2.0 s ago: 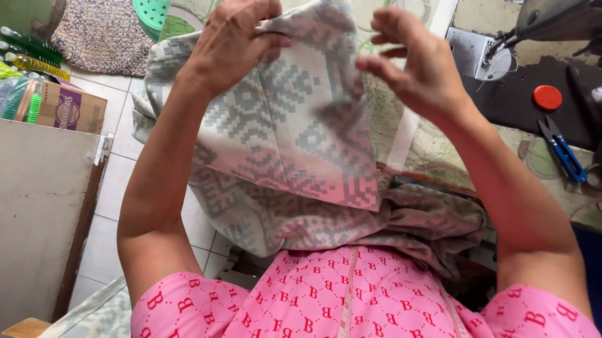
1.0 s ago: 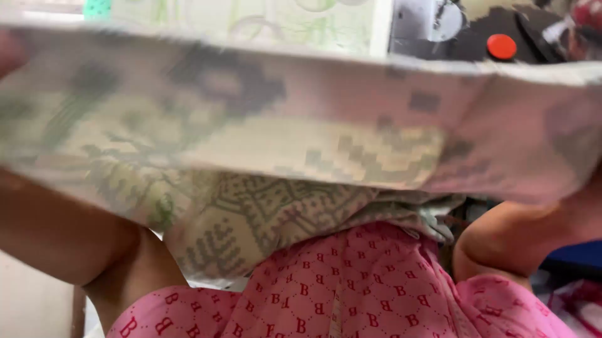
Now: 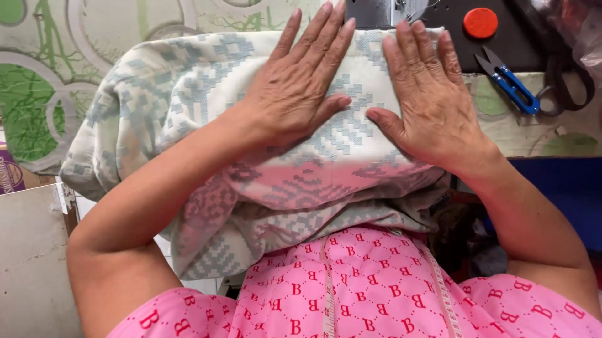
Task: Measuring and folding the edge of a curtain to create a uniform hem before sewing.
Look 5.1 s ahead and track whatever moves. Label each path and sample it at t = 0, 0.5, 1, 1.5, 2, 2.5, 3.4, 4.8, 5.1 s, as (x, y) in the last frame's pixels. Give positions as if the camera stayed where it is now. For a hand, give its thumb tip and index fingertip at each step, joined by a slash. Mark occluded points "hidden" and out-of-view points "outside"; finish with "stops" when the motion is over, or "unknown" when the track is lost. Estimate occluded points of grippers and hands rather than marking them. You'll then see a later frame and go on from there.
white and blue patterned curtain: (263, 150) (274, 141) (281, 138) (279, 132) (294, 130) stops
pink measuring tape: (440, 286) (440, 286) (440, 286) (442, 291) (497, 261) (529, 167) (446, 186) stops
left hand: (358, 98)/(356, 25) (381, 95)/(372, 33) (415, 122)/(425, 46) (421, 133)/(435, 59) (515, 168)/(516, 157) (432, 104)/(411, 113) outside unknown
right hand: (367, 115)/(387, 43) (395, 112)/(436, 48) (480, 172)/(493, 145) (423, 250)/(429, 234) (486, 189)/(486, 175) (579, 203)/(568, 189) outside (490, 74)/(492, 42) (487, 201)/(456, 175)

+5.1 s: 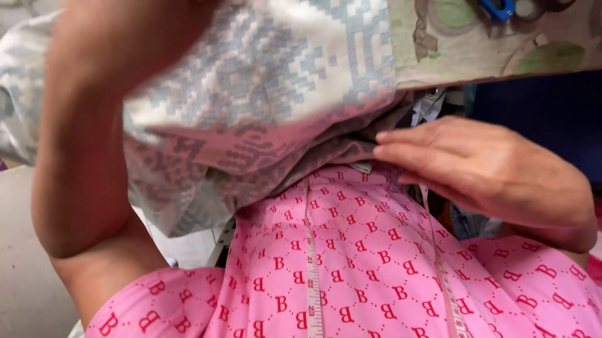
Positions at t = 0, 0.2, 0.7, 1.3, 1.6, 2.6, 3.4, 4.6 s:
white and blue patterned curtain: (240, 103) (240, 103) (240, 103) (240, 103) (240, 103) (182, 88) (188, 82) (189, 80)
pink measuring tape: (312, 268) (309, 288) (320, 324) (209, 261) (345, 252) (394, 106) (407, 76) (418, 46)
left hand: (243, 55)/(281, 42) (271, 247)/(298, 240) (323, 289)/(325, 279) outside (291, 145)/(293, 126) (368, 21)/outside (404, 25)/outside (400, 32)/outside
right hand: (417, 173)/(383, 146) (408, 204)/(373, 175) (390, 317)/(328, 303) outside/(469, 317) (355, 192)/(337, 119) outside outside outside

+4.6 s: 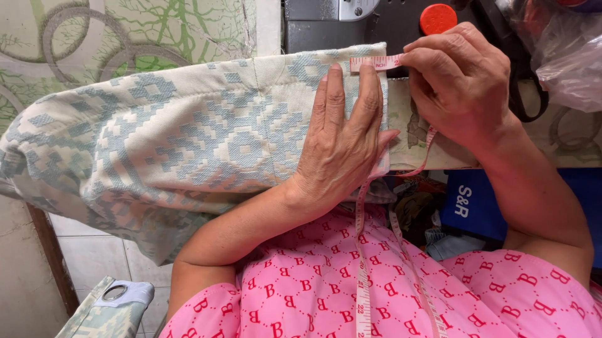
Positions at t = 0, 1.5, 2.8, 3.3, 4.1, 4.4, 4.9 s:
white and blue patterned curtain: (202, 146) (186, 158) (182, 160) (212, 163) (228, 151) (233, 143) (236, 117)
pink measuring tape: (419, 164) (431, 149) (409, 170) (423, 138) (414, 150) stops
round orange tailor's chalk: (437, 19) (434, 17) hidden outside outside outside hidden
left hand: (402, 128)/(376, 74) (405, 132)/(376, 70) (345, 65)/(360, 60) (347, 72)/(317, 56) (325, 24)/(321, 22) (326, 23)/(325, 17) outside
right hand: (414, 49)/(405, 57) (448, 12)/(448, 23) (380, 47)/(376, 33) (383, 62)/(394, 57) (362, 22)/(367, 25) (361, 35)/(363, 24) (370, 4)/outside

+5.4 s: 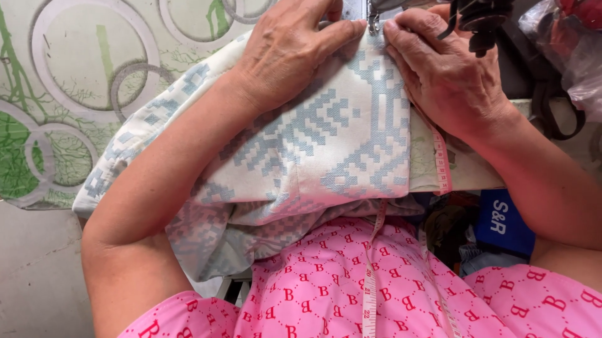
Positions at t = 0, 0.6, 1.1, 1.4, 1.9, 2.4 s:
left hand: (356, 32)/(333, 29) (362, 41)/(359, 38) (359, 42)/(352, 41) stops
right hand: (389, 39)/(387, 24) (397, 45)/(388, 28) stops

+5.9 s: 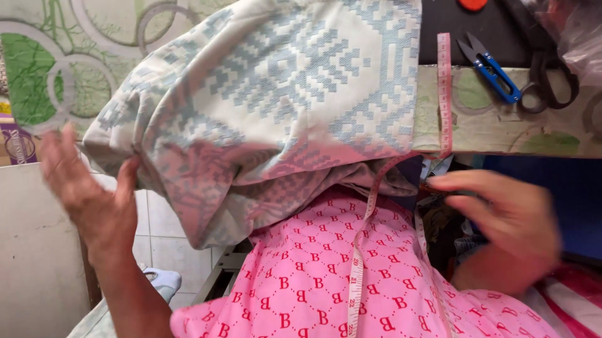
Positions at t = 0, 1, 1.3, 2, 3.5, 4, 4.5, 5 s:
white and blue patterned curtain: (263, 113) (223, 116) (242, 108) (250, 131) (261, 133) stops
pink measuring tape: (395, 161) (395, 161) (395, 161) (395, 161) (430, 211) (341, 264) (407, 242) (396, 232)
right hand: (454, 201)/(440, 189) (354, 169)/(356, 160) (360, 168)/(363, 158) (406, 178)/(416, 166) (425, 132)/(428, 113) (416, 195)/(402, 179) (470, 285)/(447, 281) (395, 207)/(398, 136)

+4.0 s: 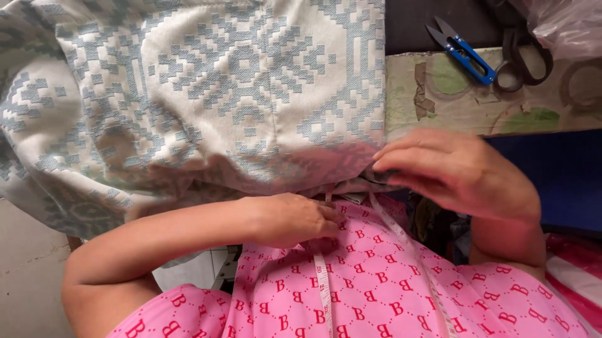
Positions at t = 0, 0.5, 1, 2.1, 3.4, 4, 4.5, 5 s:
white and blue patterned curtain: (207, 108) (207, 108) (207, 108) (207, 108) (229, 101) (202, 102) (194, 103) (192, 107)
pink measuring tape: (322, 268) (380, 235) (365, 221) (404, 160) (411, 152) (422, 146) stops
round orange tailor's chalk: hidden hidden hidden hidden hidden hidden (396, 45) (375, 62)
left hand: (308, 230)/(338, 240) (324, 237)/(311, 237) (371, 165)/(355, 172) (338, 86)/(340, 76) (403, 127)/(381, 75) (412, 130)/(380, 78) (423, 135)/(386, 75) (417, 132)/(381, 79)
right hand: (391, 186)/(376, 170) (451, 283)/(428, 280) (370, 201)/(365, 121) (411, 76)/(407, 77) (419, 70)/(419, 74) unknown

